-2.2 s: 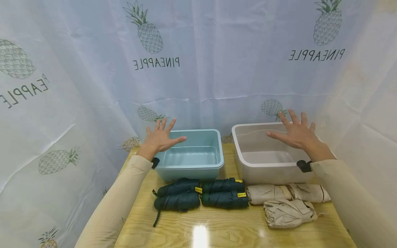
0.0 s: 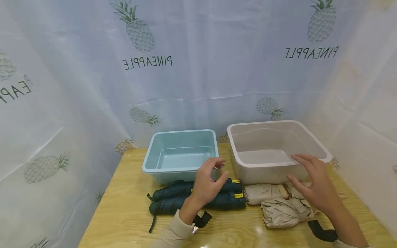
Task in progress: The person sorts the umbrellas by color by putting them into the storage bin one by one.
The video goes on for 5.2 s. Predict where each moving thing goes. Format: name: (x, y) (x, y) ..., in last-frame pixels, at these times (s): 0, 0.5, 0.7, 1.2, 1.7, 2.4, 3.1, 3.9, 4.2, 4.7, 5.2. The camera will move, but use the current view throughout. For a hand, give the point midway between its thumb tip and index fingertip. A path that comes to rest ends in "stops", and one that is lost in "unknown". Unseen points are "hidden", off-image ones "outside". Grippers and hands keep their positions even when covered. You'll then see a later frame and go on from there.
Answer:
rolled beige umbrella with dark trim: (299, 191) (299, 191) (299, 191) (299, 191) (299, 191) (304, 190) (307, 192) (313, 191) (315, 191) (316, 189) (320, 187)
left hand: (228, 168) (239, 176) (238, 173) (240, 163) (240, 156) stops
right hand: (292, 169) (312, 182) (316, 183) (317, 191) (315, 192) (313, 193) (321, 195) (328, 190) (330, 189) (332, 187) (340, 183)

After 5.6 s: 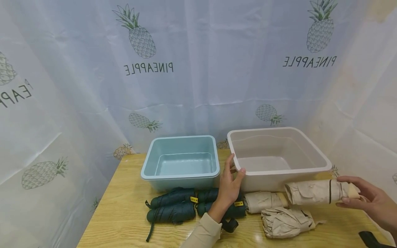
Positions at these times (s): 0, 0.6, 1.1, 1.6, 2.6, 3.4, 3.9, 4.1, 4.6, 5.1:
rolled beige umbrella with dark trim: (321, 192) (320, 186) (319, 182) (314, 172) (288, 145) (266, 138) (258, 141) (255, 143) (250, 148) (245, 152)
right hand: (344, 189) (345, 184) (347, 177) (340, 166) (310, 141) (283, 129) (271, 132) (266, 135) (258, 140) (252, 146)

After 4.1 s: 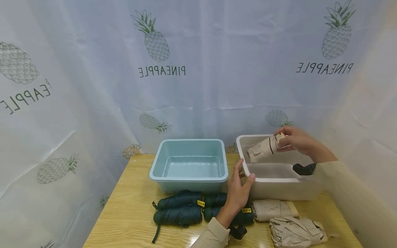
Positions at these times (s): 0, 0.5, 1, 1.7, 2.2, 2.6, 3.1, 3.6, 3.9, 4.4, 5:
rolled beige umbrella with dark trim: (266, 148) (260, 153) (255, 157) (257, 159) (259, 161) (260, 162) (262, 164) (263, 168) stops
right hand: (277, 140) (268, 146) (262, 151) (266, 154) (271, 155) (274, 153) (276, 153) (274, 149) (277, 144) (304, 164) (317, 208)

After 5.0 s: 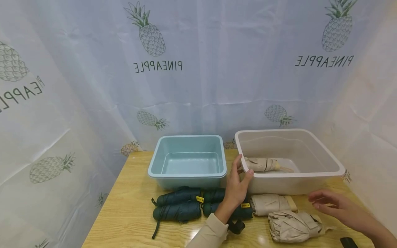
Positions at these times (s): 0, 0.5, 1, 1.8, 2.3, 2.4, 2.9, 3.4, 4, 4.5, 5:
loosely folded crumpled beige umbrella: (295, 226) (295, 226) (295, 226) (296, 226) (296, 226) (296, 226) (295, 225) (293, 225) (289, 226) (290, 224) (298, 213)
right hand: (315, 203) (316, 218) unknown

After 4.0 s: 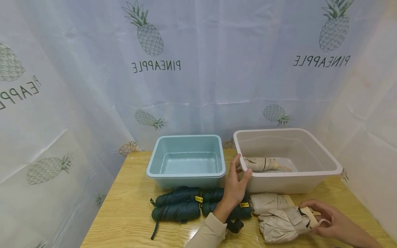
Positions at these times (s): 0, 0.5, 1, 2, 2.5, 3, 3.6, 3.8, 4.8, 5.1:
loosely folded crumpled beige umbrella: (287, 225) (289, 222) (297, 212) (299, 200) (299, 192) (299, 171) (291, 155) (288, 150) (270, 138) (265, 140)
right hand: (310, 219) (310, 218) (319, 211) (326, 198) (326, 188) (329, 169) (318, 150) (314, 145) (285, 131) (279, 131)

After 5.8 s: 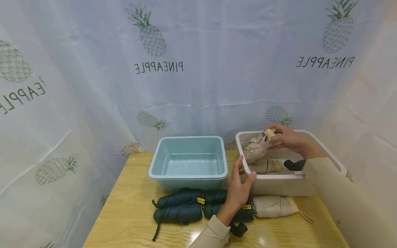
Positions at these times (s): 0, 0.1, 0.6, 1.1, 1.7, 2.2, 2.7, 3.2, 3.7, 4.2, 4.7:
loosely folded crumpled beige umbrella: (259, 146) (258, 146) (256, 149) (257, 151) (261, 154) (263, 157) stops
right hand: (268, 137) (266, 137) (262, 142) (267, 144) (275, 150) (279, 151) (284, 145) (296, 157) (301, 196) (291, 211) (291, 211)

